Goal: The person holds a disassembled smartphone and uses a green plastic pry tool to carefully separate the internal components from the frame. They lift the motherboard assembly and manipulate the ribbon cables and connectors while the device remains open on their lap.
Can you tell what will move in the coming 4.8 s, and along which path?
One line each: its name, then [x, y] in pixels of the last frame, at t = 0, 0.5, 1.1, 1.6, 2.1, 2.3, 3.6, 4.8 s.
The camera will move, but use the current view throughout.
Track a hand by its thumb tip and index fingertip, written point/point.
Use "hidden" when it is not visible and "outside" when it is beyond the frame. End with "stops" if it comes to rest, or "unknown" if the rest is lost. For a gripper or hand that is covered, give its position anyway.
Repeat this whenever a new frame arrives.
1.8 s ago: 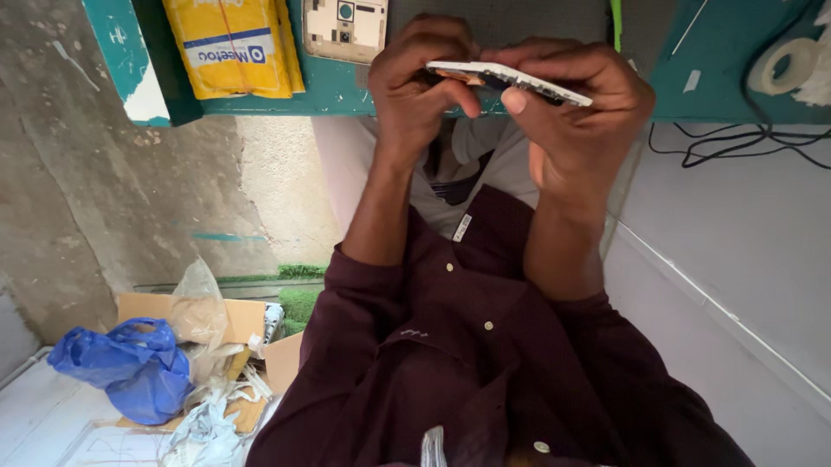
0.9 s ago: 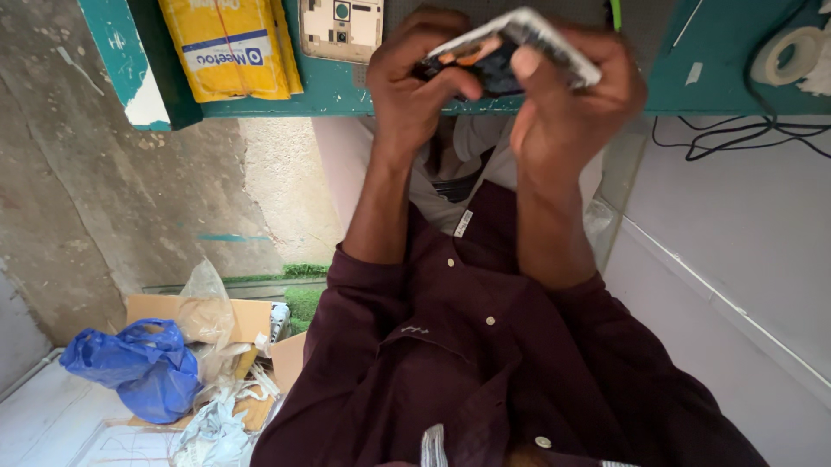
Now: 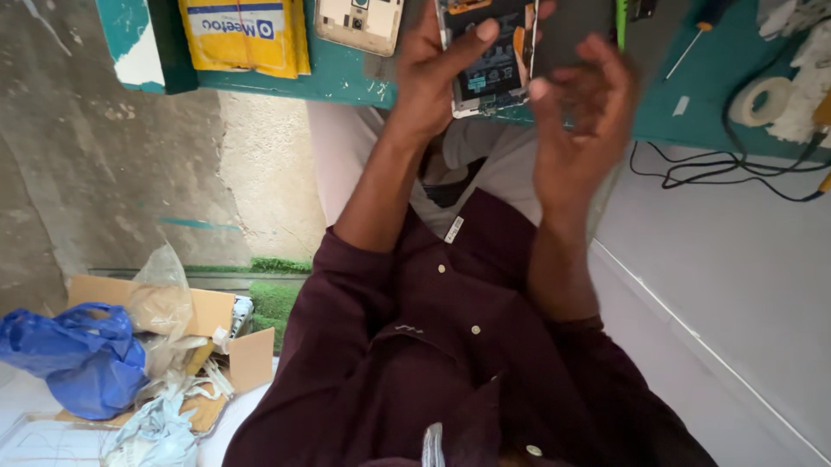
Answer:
opened smartphone: [488, 36] [491, 37] [502, 40] [504, 41] [495, 29] [492, 28] [505, 31] [507, 40]
left hand: [490, 25]/outside [499, 60]/[501, 26] [510, 73]/[514, 28] [510, 72]/[517, 30] [504, 54]/[505, 24] [502, 49]/[500, 19] [510, 25]/outside [526, 23]/[525, 9]
right hand: [535, 85]/[593, 46] [529, 21]/[548, 1] [541, 36]/[547, 13] [551, 44]/[555, 15] [525, 22]/outside [540, 17]/outside outside [612, 28]/outside

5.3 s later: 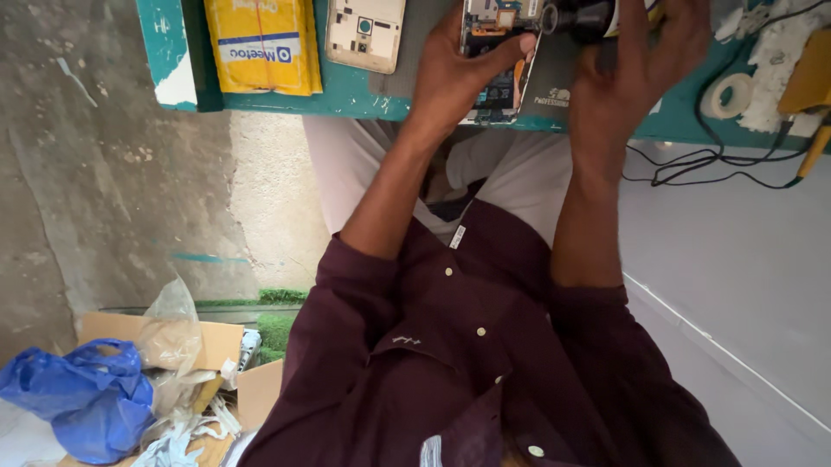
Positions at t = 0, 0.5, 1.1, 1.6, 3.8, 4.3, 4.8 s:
opened smartphone: [500, 45] [500, 52] [491, 57] [488, 59] [492, 51] stops
green and black toothbrush: [589, 45] [589, 45] [589, 45] [589, 45] hidden [610, 24] [604, 15]
left hand: [527, 42]/[515, 23] [524, 48]/[513, 21] [518, 47]/[508, 26] [513, 48]/[499, 33] [517, 49]/[502, 21] [517, 53]/[502, 29] [515, 58]/[504, 22]
right hand: [597, 55]/outside [611, 68]/outside [622, 63]/outside [622, 62]/outside [612, 0]/outside [591, 32]/[572, 11] [607, 15]/[578, 4]

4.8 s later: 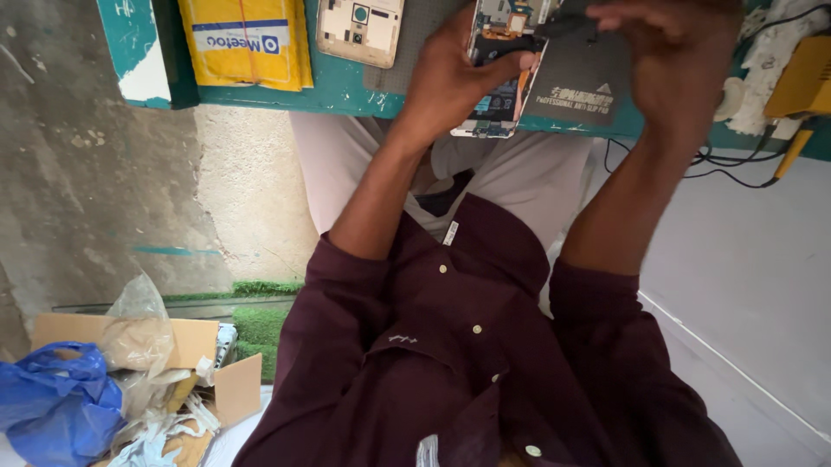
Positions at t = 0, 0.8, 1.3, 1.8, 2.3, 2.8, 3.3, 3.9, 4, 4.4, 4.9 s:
opened smartphone: [504, 52] [503, 49] [506, 46] [512, 45] [512, 48] [513, 51] [521, 37] stops
green and black toothbrush: [623, 18] [636, 22] [614, 12] [673, 1] [651, 29] [632, 30] [642, 3] outside outside outside [609, 1]
left hand: [527, 58]/[515, 19] [531, 54]/[516, 24] [533, 57]/[517, 18] [540, 53]/[519, 11] [527, 37]/[518, 22] [542, 49]/[527, 18] [550, 41]/[531, 6] [550, 41]/outside [549, 40]/outside [545, 40]/[531, 1] [545, 45]/[533, 2]
right hand: [626, 18]/[600, 6] [617, 35]/[596, 17] [618, 28]/[589, 12] outside [594, 26]/[609, 5] [575, 25]/[586, 15] [593, 9]/[610, 0] [582, 7]/outside [578, 4]/outside outside [573, 9]/[575, 5]

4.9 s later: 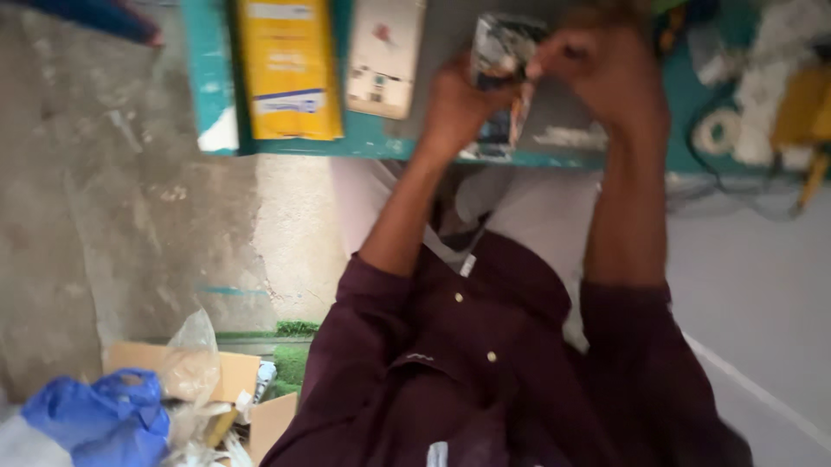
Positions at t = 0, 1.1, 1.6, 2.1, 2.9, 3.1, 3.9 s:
green and black toothbrush: [578, 52] [584, 35] [599, 46] [580, 43] [613, 42] [603, 44] [593, 46]
left hand: [525, 88]/[512, 58] [519, 81]/[500, 56] [530, 79]/[513, 58] [528, 78]/[510, 56] [532, 70]/[517, 55] [535, 76]/[522, 56] [533, 81]/[522, 53]
right hand: [547, 60]/[549, 57] [548, 43]/[551, 43] [561, 48]/[564, 44] [550, 49]/[556, 45] [583, 45]/[593, 35] [571, 50]/[580, 45] [556, 55]/[560, 47]

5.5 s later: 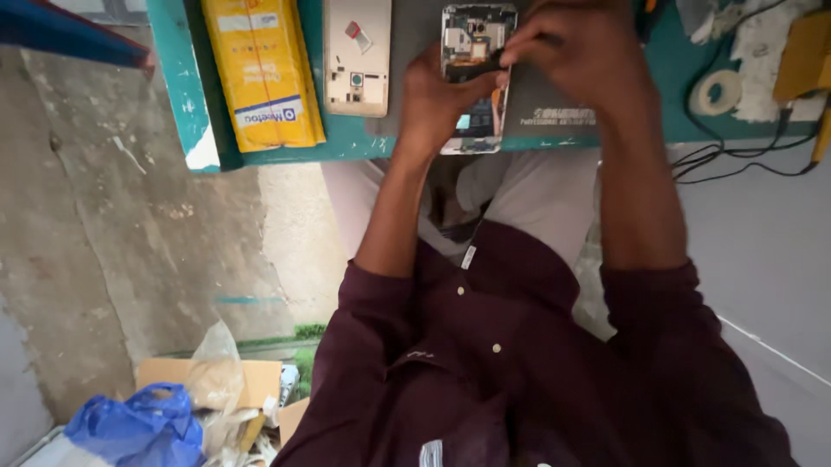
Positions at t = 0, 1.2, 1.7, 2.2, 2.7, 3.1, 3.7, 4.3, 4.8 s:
green and black toothbrush: [552, 40] hidden [532, 31] stops
left hand: [502, 72]/[479, 49] [495, 64]/[477, 44] [487, 63]/[472, 47] [475, 63]/[473, 46] [472, 65]/[473, 46] [470, 66]/[473, 47] [477, 71]/[477, 52] [468, 65]/[467, 46] [467, 65]/[465, 46]

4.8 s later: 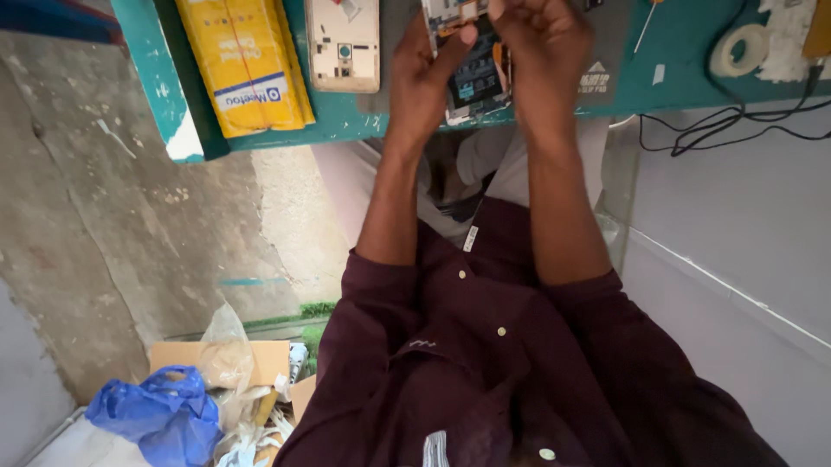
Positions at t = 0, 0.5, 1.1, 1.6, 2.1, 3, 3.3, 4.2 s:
opened smartphone: [467, 39] [452, 34] [447, 31] [440, 34] [462, 37] [466, 42] [470, 42] [474, 34]
left hand: [466, 33]/[464, 10] [446, 22]/outside [437, 22]/outside [433, 25]/outside [457, 32]/[458, 7] [465, 37]/[463, 12] [468, 36]/[468, 11] [475, 29]/[475, 3]
right hand: [497, 7]/[498, 7] outside/[510, 3] [537, 17]/outside [530, 23]/[529, 8] [490, 16]/outside [491, 20]/[500, 26] [495, 19]/[494, 22] [496, 17]/outside

